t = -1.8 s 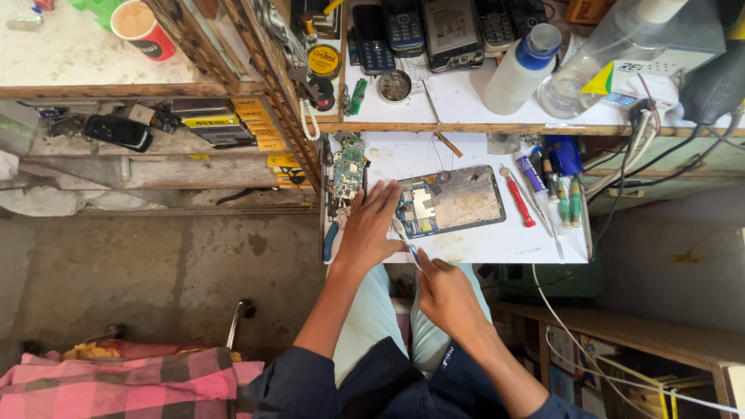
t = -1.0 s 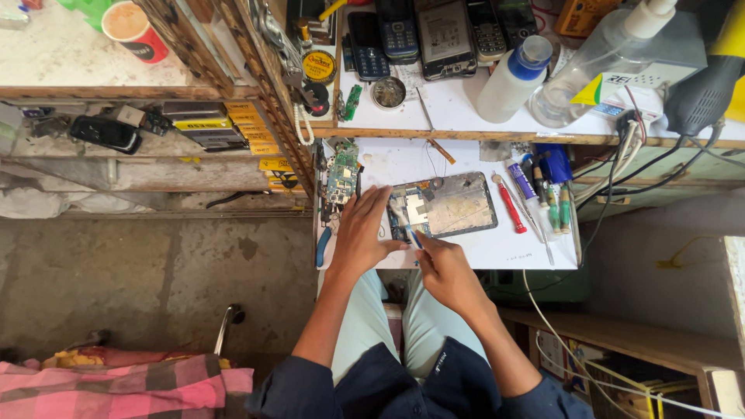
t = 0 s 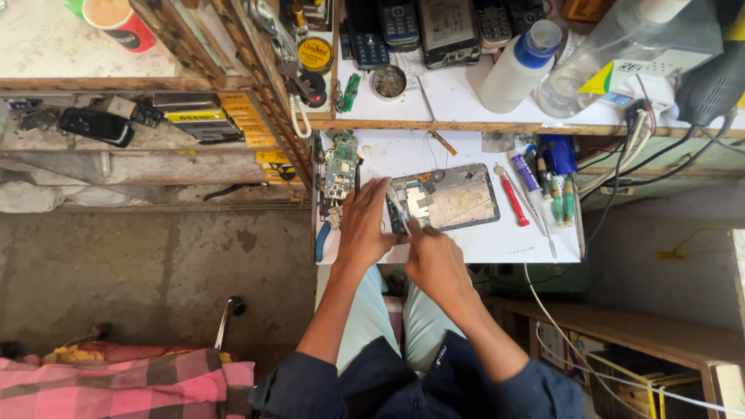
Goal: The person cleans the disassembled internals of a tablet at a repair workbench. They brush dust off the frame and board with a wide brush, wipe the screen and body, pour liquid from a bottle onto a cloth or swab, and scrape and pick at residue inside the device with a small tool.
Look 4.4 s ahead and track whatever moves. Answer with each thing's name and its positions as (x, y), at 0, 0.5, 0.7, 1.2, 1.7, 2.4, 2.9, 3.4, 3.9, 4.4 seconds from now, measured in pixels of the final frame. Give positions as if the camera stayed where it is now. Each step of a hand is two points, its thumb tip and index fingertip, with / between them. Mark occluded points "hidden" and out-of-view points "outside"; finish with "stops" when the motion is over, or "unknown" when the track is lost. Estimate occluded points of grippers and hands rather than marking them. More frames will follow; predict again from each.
blue and white toothbrush: (402, 213) (399, 200) (396, 216) (412, 205) (426, 190) (430, 198) (420, 209) (434, 224) (437, 250) (435, 242)
left hand: (403, 240)/(387, 177) (399, 240)/(379, 164) (399, 243)/(372, 163) (406, 242)/(371, 164) (408, 242)/(370, 165) (409, 241)/(379, 171) stops
right hand: (417, 248)/(412, 219) (411, 234)/(407, 206) (413, 255)/(409, 226) (428, 234)/(425, 211) (431, 229)/(428, 206) (437, 231)/(435, 208) (432, 242)/(429, 211) (442, 248)/(438, 222) (451, 290)/(448, 263) (445, 277)/(444, 251)

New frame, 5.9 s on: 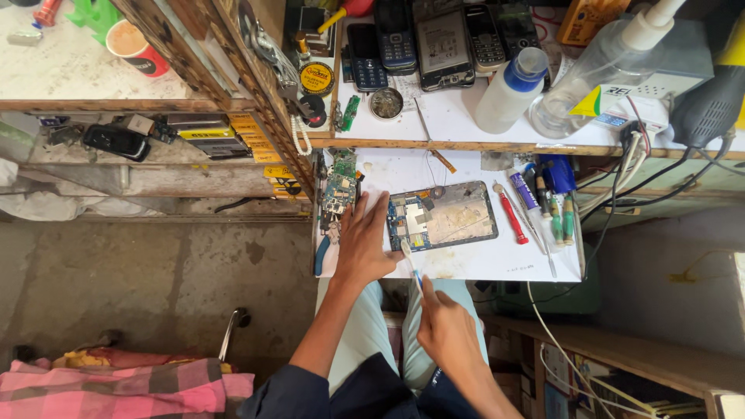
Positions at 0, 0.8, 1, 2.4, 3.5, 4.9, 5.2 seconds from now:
blue and white toothbrush: (413, 267) (404, 233) (403, 241) (414, 214) (426, 266) (429, 243) (457, 240)
right hand: (426, 304)/(424, 274) (417, 277)/(414, 246) (418, 284)/(414, 252) (427, 247)/(423, 227) (439, 304)/(437, 279) (447, 288)/(446, 261) (454, 285)/(457, 272)

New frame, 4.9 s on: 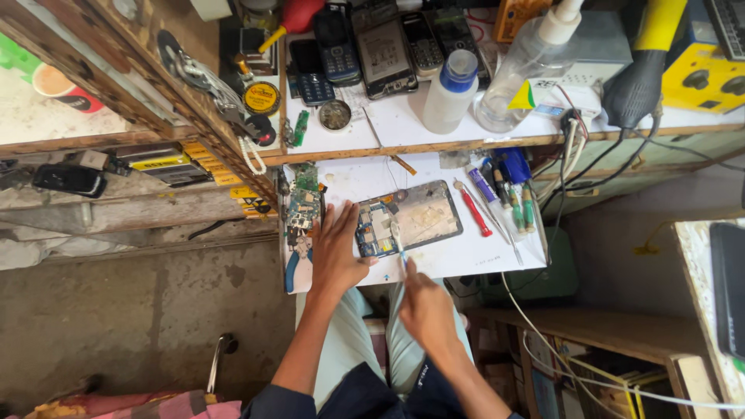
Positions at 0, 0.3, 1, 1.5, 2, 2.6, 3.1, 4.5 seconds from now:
blue and white toothbrush: (399, 244) (427, 238) (433, 210) (416, 211) (423, 203) (420, 212) (392, 223) (416, 208)
right hand: (421, 286)/(418, 260) (429, 282)/(430, 270) (438, 254)/(438, 230) (426, 241)/(426, 219) (434, 233)/(431, 211) (434, 241)/(428, 218) (407, 255)/(405, 232) (432, 232)/(422, 211)

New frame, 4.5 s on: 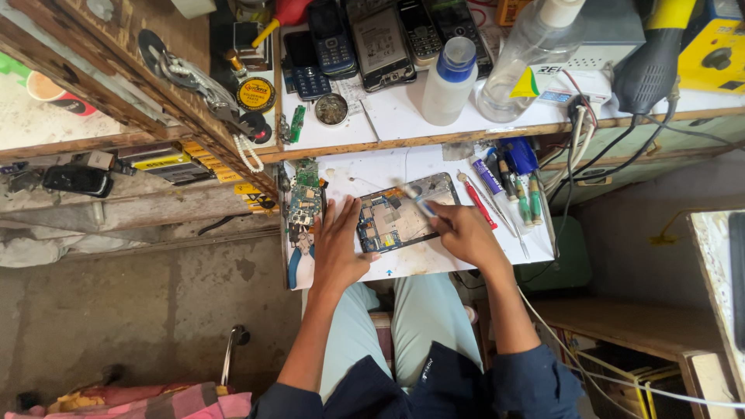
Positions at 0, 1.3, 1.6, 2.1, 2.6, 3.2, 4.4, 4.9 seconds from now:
blue and white toothbrush: (419, 201) (474, 248) (466, 255) (457, 258) (445, 254) (415, 262) (406, 233) (400, 235)
right hand: (436, 225)/(426, 204) (469, 257)/(472, 237) (470, 268)/(473, 248) (460, 274)/(463, 254) (453, 275)/(456, 255) (430, 295)/(427, 271) (421, 270)/(419, 244) (416, 271)/(414, 246)

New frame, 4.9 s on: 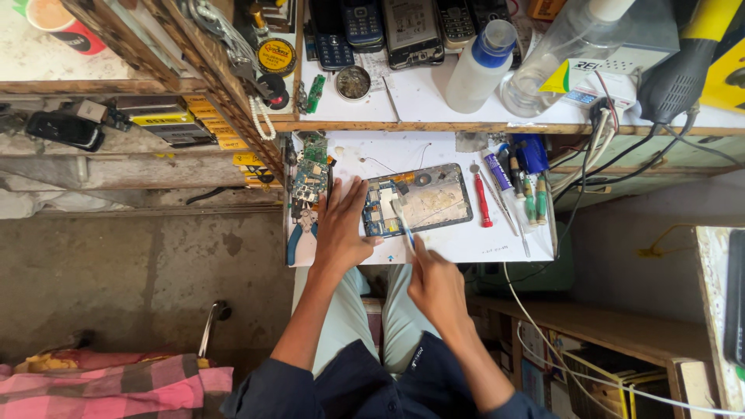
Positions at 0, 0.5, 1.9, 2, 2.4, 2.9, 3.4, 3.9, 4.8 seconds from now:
blue and white toothbrush: (404, 223) (399, 207) (394, 248) (397, 251) (385, 253) (381, 215) (388, 216) (387, 202) (393, 202)
left hand: (379, 242)/(363, 181) (380, 241)/(363, 181) (379, 240)/(363, 179) (378, 242)/(362, 180) (370, 243)/(359, 179) (379, 243)/(360, 178) (380, 242)/(356, 177) (380, 243)/(354, 176) (380, 243)/(347, 173)
right hand: (417, 261)/(416, 236) (409, 243)/(411, 218) (407, 288)/(406, 260) (413, 288)/(411, 260) (399, 291)/(396, 265) (404, 246)/(394, 219) (407, 248)/(400, 221) (403, 237)/(396, 212) (402, 233)/(396, 218)

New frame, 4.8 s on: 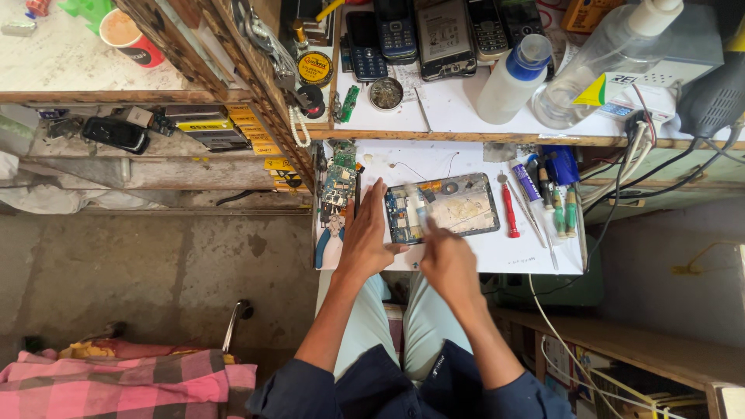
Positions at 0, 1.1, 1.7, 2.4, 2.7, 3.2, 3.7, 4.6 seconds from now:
blue and white toothbrush: (420, 211) (419, 224) (399, 209) (404, 231) (402, 214) (408, 238) (414, 259) (411, 250)
right hand: (428, 242)/(423, 227) (436, 249)/(430, 227) (413, 236)/(416, 239) (420, 259)/(423, 265) (414, 244)/(420, 250) (424, 268)/(428, 273) (435, 286)/(437, 289) (430, 276)/(434, 279)

